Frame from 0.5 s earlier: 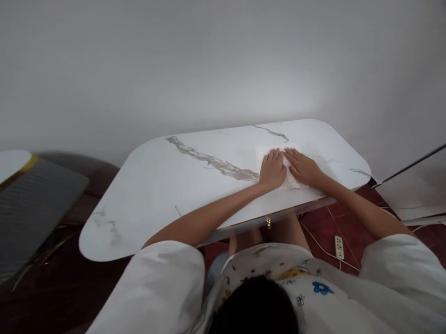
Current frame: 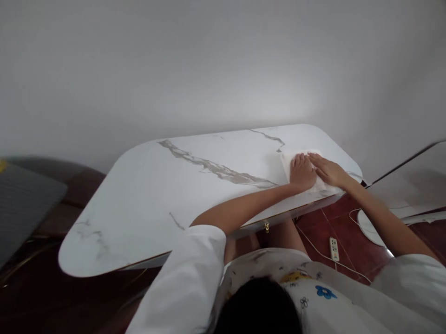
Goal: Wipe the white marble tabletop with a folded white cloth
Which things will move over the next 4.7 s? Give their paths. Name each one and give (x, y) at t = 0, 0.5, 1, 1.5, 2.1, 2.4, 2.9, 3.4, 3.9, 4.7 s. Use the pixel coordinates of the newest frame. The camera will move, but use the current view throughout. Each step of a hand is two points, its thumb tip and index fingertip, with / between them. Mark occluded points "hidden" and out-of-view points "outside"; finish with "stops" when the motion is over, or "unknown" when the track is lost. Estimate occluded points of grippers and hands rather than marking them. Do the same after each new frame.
folded white cloth: (305, 170) (272, 139) (288, 136) (302, 171) (310, 154) (287, 140) (305, 134) (333, 168) (330, 150) (258, 136)
left hand: (310, 167)/(305, 156) (276, 136)/(274, 129) (294, 135)/(292, 127) (311, 170)/(306, 157) (315, 152)/(314, 146) (291, 137)/(290, 130) (312, 133)/(307, 127) (340, 166)/(333, 154) (338, 150)/(333, 140) (260, 135)/(259, 128)
right hand: (314, 169)/(304, 155) (278, 137)/(274, 130) (295, 136)/(290, 128) (315, 170)/(305, 157) (315, 153)/(308, 144) (292, 138)/(288, 131) (311, 133)/(306, 127) (339, 164)/(332, 154) (337, 148)/(332, 141) (262, 134)/(261, 127)

